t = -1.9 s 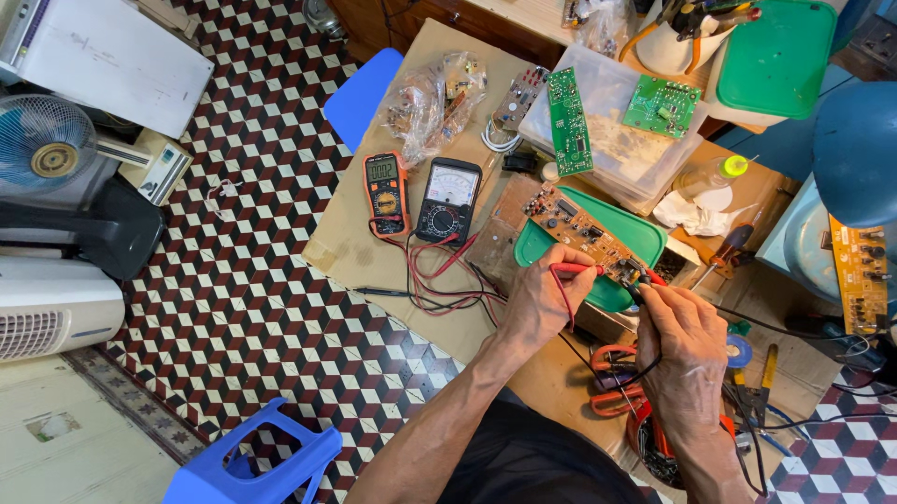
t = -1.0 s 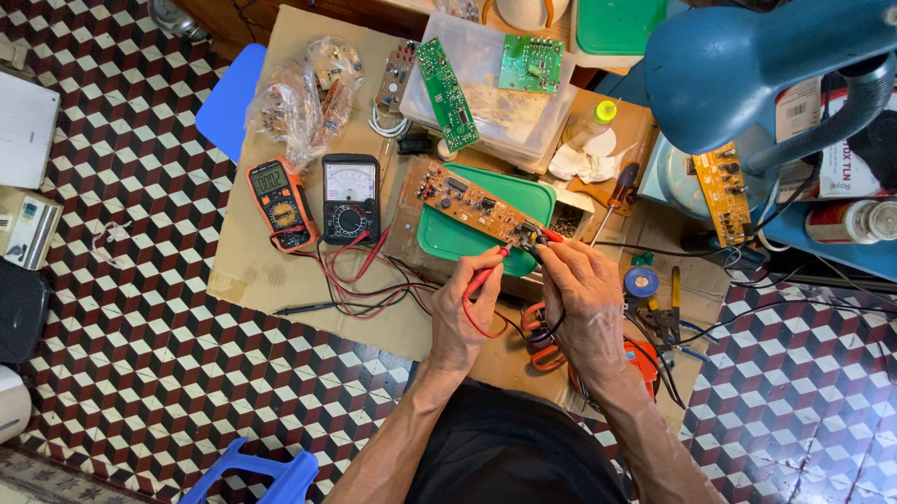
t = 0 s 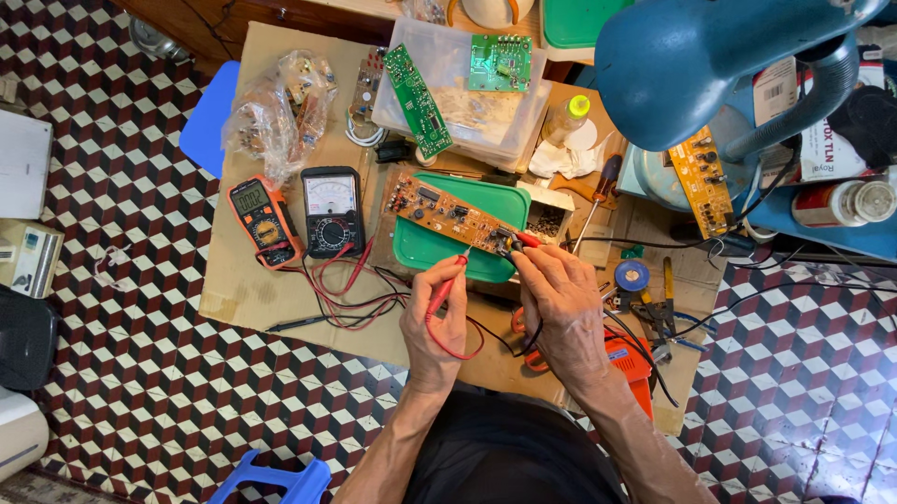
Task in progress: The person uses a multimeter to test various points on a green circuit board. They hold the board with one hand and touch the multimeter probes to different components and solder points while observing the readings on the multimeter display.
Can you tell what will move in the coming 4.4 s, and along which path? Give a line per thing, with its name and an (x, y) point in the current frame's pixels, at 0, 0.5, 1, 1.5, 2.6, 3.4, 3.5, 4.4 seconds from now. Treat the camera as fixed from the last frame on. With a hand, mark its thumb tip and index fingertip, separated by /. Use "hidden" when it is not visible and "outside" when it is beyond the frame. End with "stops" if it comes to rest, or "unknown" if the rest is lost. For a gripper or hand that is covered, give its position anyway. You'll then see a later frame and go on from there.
red multimeter probe: (446, 286) (439, 283) (444, 283) (453, 284) (440, 278) (439, 270) stops
left hand: (461, 279)/(455, 271) (449, 280)/(449, 274) (457, 278)/(454, 272) (459, 277)/(456, 272) (455, 272)/(454, 268) (451, 265)/(450, 261) (452, 265)/(450, 260) (456, 259)/(454, 257)

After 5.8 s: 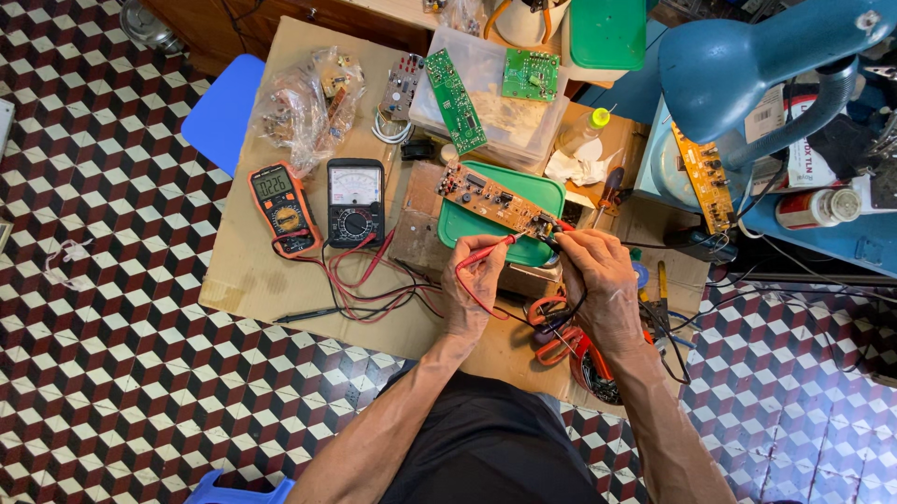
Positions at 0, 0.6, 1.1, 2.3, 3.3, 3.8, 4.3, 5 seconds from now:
red multimeter probe: (486, 251) (489, 250) (487, 247) (488, 249) (483, 246) (488, 245) (522, 231) (536, 233)
left hand: (502, 247)/(495, 246) (503, 246)/(498, 245) (502, 243)/(498, 242) (504, 244)/(499, 241) (499, 244)/(494, 239) (503, 240)/(495, 238) (528, 227)/(517, 220) (533, 240)/(534, 215)

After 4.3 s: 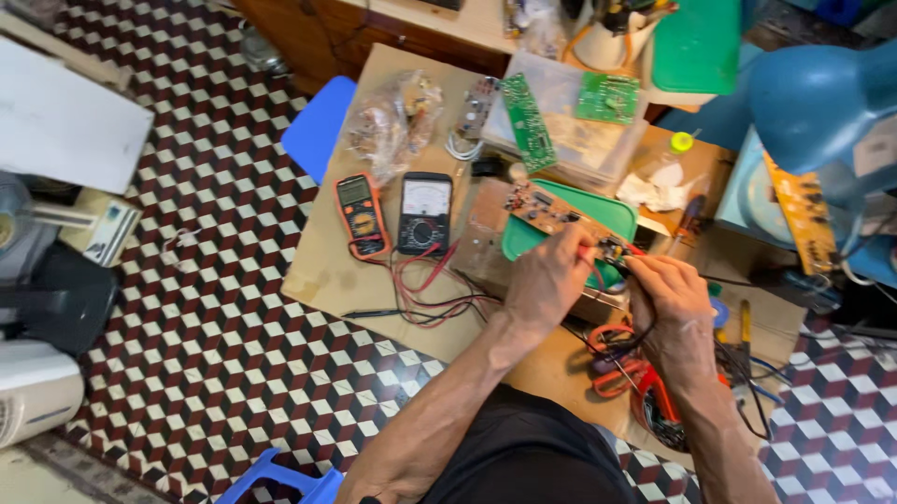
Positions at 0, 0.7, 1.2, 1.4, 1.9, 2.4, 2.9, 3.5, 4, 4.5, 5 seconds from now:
red multimeter probe: (584, 252) (599, 256) (596, 256) (597, 255) (599, 257) (596, 256) (595, 256) (595, 256) (600, 256) (602, 256) (604, 248)
left hand: (591, 249)/(580, 241) (595, 263)/(599, 238) (586, 270)/(569, 251) (565, 264)/(550, 254) (545, 248)/(546, 223) (543, 253)/(560, 220) (544, 259)/(561, 219) (544, 258)/(559, 220) (548, 258)/(561, 219) (605, 269)/(607, 235) (602, 256)/(600, 243)

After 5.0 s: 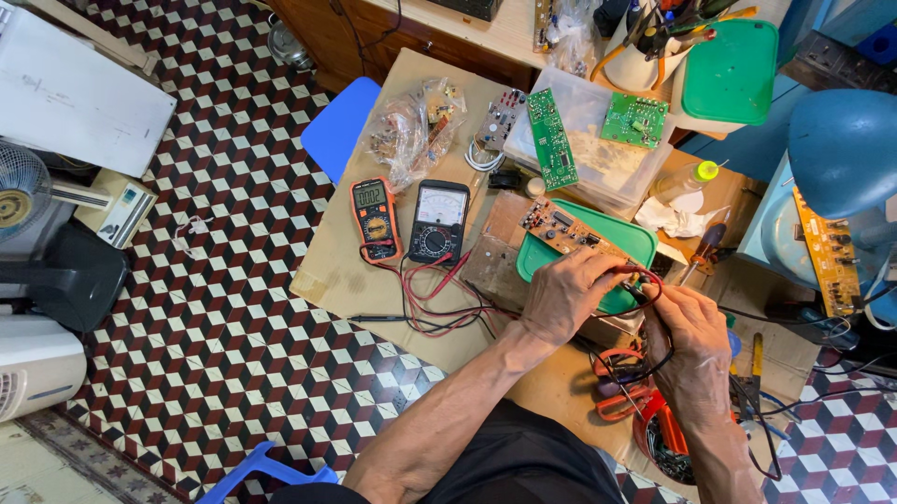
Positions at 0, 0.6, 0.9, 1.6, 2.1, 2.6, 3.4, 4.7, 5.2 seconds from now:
red multimeter probe: (624, 269) (610, 266) (577, 247) (570, 261) (588, 264) (613, 263) (615, 266) (558, 277) (561, 282)
black multimeter probe: (643, 297) (637, 292) (639, 293) (638, 293) (626, 288) (636, 296) stops
left hand: (621, 276)/(620, 263) (614, 274)/(607, 260) (596, 249)/(591, 235) (587, 265)/(579, 253) (595, 265)/(592, 253) (615, 271)/(611, 257) (616, 271)/(613, 256) (569, 278)/(565, 272) (573, 282)/(570, 276)
right hand: (646, 313)/(651, 285) (641, 307)/(647, 283) (640, 307)/(644, 281) (639, 306)/(644, 282) (629, 301)/(633, 279) (641, 308)/(642, 282) (641, 309)/(645, 283) (634, 305)/(638, 281) (635, 304)/(638, 281)

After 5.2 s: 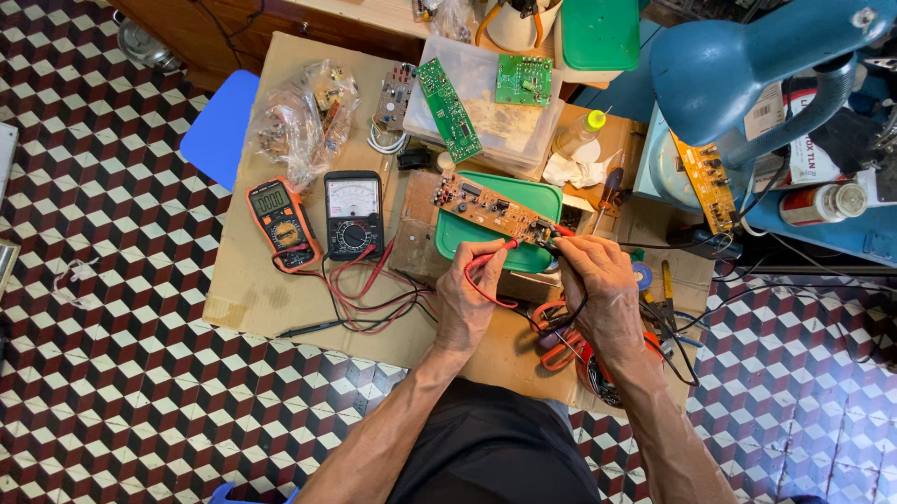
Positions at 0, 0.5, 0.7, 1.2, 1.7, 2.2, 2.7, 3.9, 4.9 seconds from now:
red multimeter probe: (489, 255) (492, 255) (492, 254) (494, 254) (493, 250) (471, 255) (492, 259) (496, 230) (498, 230)
left hand: (501, 253)/(496, 247) (502, 254)/(497, 250) (503, 253)/(498, 249) (506, 252)/(496, 248) (505, 250)/(497, 244) (487, 246)/(482, 234) (486, 263)/(491, 244) (489, 243)/(488, 222) (488, 245)/(490, 222)

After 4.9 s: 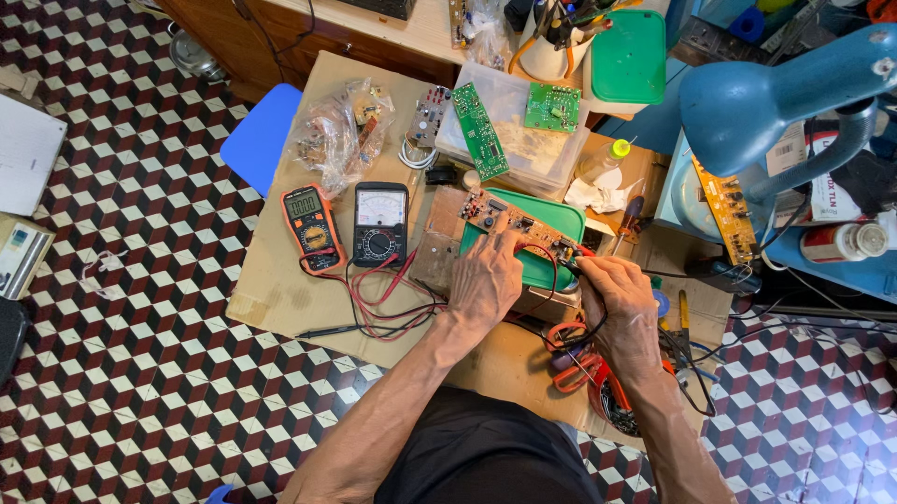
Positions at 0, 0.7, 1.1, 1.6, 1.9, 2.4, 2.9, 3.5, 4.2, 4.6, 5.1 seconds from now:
red multimeter probe: (520, 246) (531, 279) (526, 274) (523, 274) (524, 275) (525, 270) (512, 263) (510, 262) (515, 261) (521, 262) (510, 261)
left hand: (510, 260)/(513, 239) (536, 301)/(542, 282) (528, 296)/(531, 279) (523, 292)/(526, 275) (523, 293)/(527, 275) (523, 288)/(528, 271) (513, 264)/(516, 254) (504, 260)/(512, 254) (513, 262)/(521, 253) (519, 262)/(526, 252) (507, 265)/(513, 257)

